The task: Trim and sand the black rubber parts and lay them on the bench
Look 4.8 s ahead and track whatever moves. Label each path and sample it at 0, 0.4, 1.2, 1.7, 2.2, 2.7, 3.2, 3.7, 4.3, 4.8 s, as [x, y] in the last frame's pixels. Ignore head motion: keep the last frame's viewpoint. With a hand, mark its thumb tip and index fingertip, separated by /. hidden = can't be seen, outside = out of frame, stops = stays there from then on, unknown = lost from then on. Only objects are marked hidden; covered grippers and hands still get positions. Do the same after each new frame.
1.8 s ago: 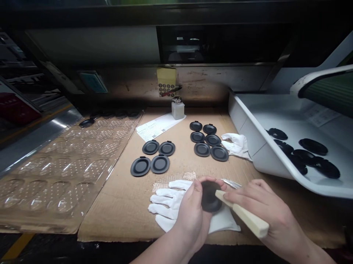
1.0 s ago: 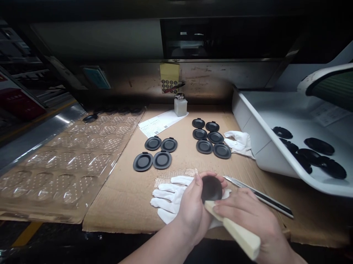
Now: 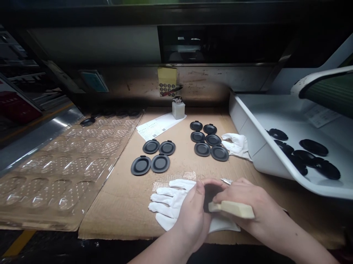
black oval rubber cap: [212, 197] [211, 197] [210, 196] [210, 195] [211, 195] [207, 195] [209, 196] [205, 197] [207, 190] [203, 199]
cream half-round sanding pad: [232, 210] [283, 195] [257, 183] [255, 232] [259, 182] [230, 172] [233, 175] [231, 228] [207, 218] [209, 194]
left hand: [199, 180]/[222, 186] [196, 179]/[217, 183] [195, 177]/[211, 178] [197, 178]/[211, 179] [197, 178]/[210, 176] [188, 177]/[208, 176] [191, 177]/[211, 177] [186, 179]/[210, 181] [187, 178]/[214, 183] [189, 179]/[214, 177]
right hand: [224, 207]/[215, 208] [264, 192]/[265, 178] [255, 185]/[249, 168] [251, 233]/[237, 215] [253, 184]/[248, 169] [229, 174]/[231, 162] [231, 178]/[234, 167] [226, 225]/[218, 210] [208, 211]/[203, 202] [207, 194]/[206, 186]

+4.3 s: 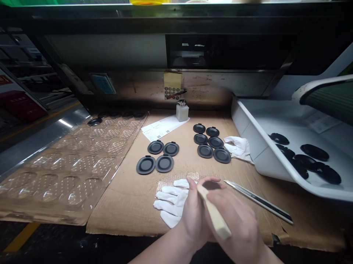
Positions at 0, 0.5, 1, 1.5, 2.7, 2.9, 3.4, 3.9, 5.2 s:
black oval rubber cap: [211, 189] [207, 198] [212, 198] [212, 198] [211, 195] [209, 193] [216, 194] [230, 211] [217, 195]
cream half-round sanding pad: [213, 211] [214, 190] [268, 192] [250, 178] [262, 184] stops
silver and black utility knife: [259, 202] [259, 202] [259, 202] [259, 202] [257, 187] [256, 186] [255, 194] [270, 219] [245, 192]
left hand: [191, 177]/[218, 182] [193, 178]/[217, 177] [192, 177]/[217, 178] [193, 177]/[215, 177] [192, 177]/[212, 176] [193, 177]/[212, 175] [224, 200]/[224, 181] [248, 225]/[241, 194] [211, 187]/[224, 183]
right hand: [212, 208]/[208, 199] [212, 193]/[210, 184] [265, 193]/[258, 177] [248, 196]/[245, 188] [250, 188]/[249, 180] [249, 187]/[247, 179] [259, 205]/[248, 186] [281, 231]/[268, 214] [242, 198]/[236, 181]

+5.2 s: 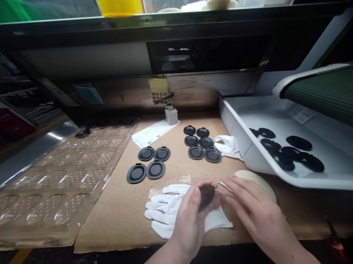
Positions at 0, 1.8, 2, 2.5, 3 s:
black oval rubber cap: [206, 197] [154, 142] stops
black oval rubber cap: hidden hidden [267, 104] [199, 197] [198, 196]
cream half-round sanding pad: [257, 183] [257, 183] [257, 183] [248, 179] [244, 200]
silver and black utility knife: [232, 191] [252, 202] stops
left hand: [198, 190]/[210, 184] [209, 195]/[207, 193] [199, 179]/[214, 179] [186, 180]/[202, 176] [184, 181]/[198, 176]
right hand: [229, 197]/[223, 181] outside [267, 121]/[269, 95] [255, 190]/[243, 178] [254, 209]/[245, 196]

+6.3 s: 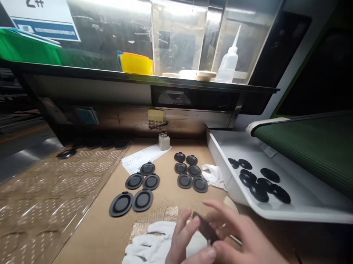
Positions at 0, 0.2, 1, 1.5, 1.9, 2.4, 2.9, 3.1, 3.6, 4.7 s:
black oval rubber cap: [206, 228] [195, 242] [187, 232] [187, 232] [187, 233] [190, 234] [190, 234] [189, 234] [189, 232] [186, 236]
cream half-round sanding pad: [231, 205] [231, 205] outside [202, 234] [208, 262] [203, 236] [210, 241] [211, 237] outside [192, 227]
right hand: [212, 250]/[202, 205] [216, 251]/[208, 216] outside/[198, 258] [208, 234]/[196, 224] outside/[200, 256] [206, 230]/[195, 224] [211, 239]/[202, 231] [212, 242]/[203, 231] [201, 261]/[192, 255] [195, 234]/[189, 224]

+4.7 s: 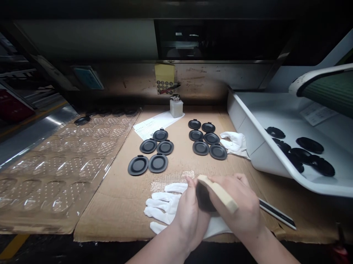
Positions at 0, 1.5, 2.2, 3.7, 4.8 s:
cream half-round sanding pad: [218, 193] [218, 222] [245, 199] [263, 189] [243, 176]
right hand: [216, 197]/[210, 187] [217, 206]/[209, 196] [228, 197]/[227, 185] [256, 193]/[251, 181] [243, 180]/[236, 175]

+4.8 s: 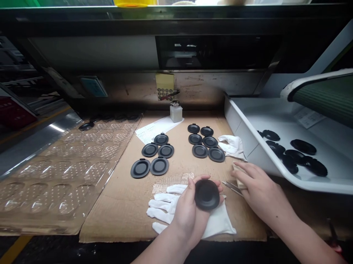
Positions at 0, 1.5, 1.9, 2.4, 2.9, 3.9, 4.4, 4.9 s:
black oval rubber cap: [207, 194] [219, 205] [223, 208] [223, 206] [211, 194] [164, 143] stops
cream half-round sanding pad: [240, 177] [258, 181] stops
silver and black utility knife: [236, 189] [254, 207] [255, 212] [255, 215] [250, 198] stops
left hand: [193, 179]/[207, 178] [238, 225]/[233, 193] [242, 227]/[239, 197] [242, 225]/[238, 196] [201, 185]/[214, 178] [206, 187]/[211, 186] unknown
right hand: [240, 180]/[233, 176] [269, 217]/[254, 202] [278, 222]/[259, 210] [275, 220]/[261, 213] [238, 194]/[235, 183] [164, 135]/[169, 134] [233, 93]/[236, 90] [265, 145]/[265, 140]

